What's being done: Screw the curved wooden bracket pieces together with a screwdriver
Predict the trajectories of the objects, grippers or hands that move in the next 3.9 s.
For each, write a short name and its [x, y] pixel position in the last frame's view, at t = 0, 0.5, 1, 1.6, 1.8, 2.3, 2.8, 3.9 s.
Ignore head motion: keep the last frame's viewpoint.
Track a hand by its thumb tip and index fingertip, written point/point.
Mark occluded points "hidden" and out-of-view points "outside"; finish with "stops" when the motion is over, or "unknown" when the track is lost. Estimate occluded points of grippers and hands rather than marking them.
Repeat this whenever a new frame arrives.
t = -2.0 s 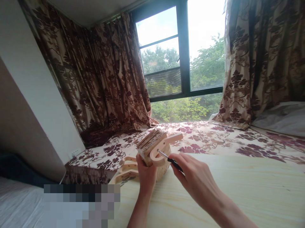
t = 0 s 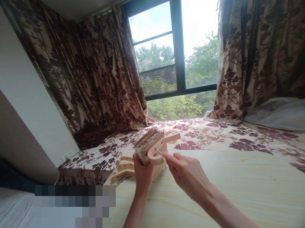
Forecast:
black-handled screwdriver: [164, 156] [169, 158] [173, 159] [172, 157] [173, 158] [171, 155] [169, 154] [167, 154]
left hand: [156, 155]/[143, 149] [150, 150]/[145, 147] [159, 155]/[146, 149] [159, 155]/[147, 149] [157, 155]/[145, 150] [151, 151]/[144, 148] [146, 151]/[143, 149] [146, 151]/[143, 149]
right hand: [169, 161]/[160, 155] [171, 161]/[163, 154] [171, 161]/[165, 152] [170, 159]/[167, 157] [174, 164]/[169, 153] [171, 156]/[170, 159] [171, 159]/[167, 155] [170, 160]/[166, 155]

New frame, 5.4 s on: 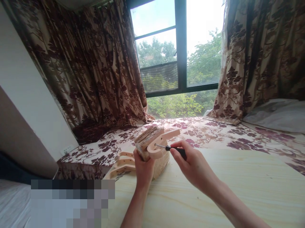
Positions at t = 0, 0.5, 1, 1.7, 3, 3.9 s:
black-handled screwdriver: [172, 149] [172, 149] [174, 147] [171, 172] [174, 171] [226, 172]
tape-wrapped brown board: [152, 151] [152, 151] [157, 154] hidden [190, 221] [190, 221]
curved wooden bracket: [161, 141] [161, 141] [163, 140] hidden [188, 190] [190, 190]
left hand: [148, 146]/[144, 145] [147, 147]/[144, 145] [158, 150]/[148, 146] unknown
right hand: [172, 151]/[171, 150] [172, 151]/[171, 151] [173, 147]/[173, 148] [168, 180]/[170, 176] [175, 171]/[179, 172] [218, 179]/[221, 180]

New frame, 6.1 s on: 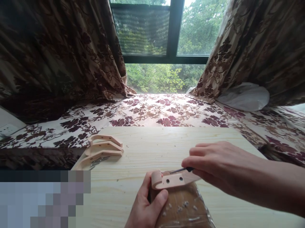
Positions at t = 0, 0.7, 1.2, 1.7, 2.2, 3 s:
black-handled screwdriver: [187, 169] [178, 173] [171, 176] [172, 169] [169, 173] [170, 173]
tape-wrapped brown board: [182, 205] [183, 218] [184, 218] stops
curved wooden bracket: [177, 179] [166, 183] [175, 181] [179, 179] stops
left hand: [168, 189]/[165, 178] [166, 187]/[164, 179] [165, 188]/[163, 176] [165, 188]/[163, 177] [166, 189]/[164, 175] [165, 188]/[161, 173]
right hand: [193, 172]/[196, 182] [173, 177]/[180, 184] [175, 175]/[170, 175] [172, 168]/[168, 163] [171, 171]/[174, 168] [168, 167]/[178, 166]

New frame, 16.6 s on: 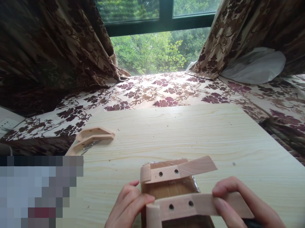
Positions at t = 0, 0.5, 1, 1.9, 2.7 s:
tape-wrapped brown board: hidden hidden [177, 209] [179, 223] [177, 221]
curved wooden bracket: hidden hidden [192, 199] [183, 206] [188, 198]

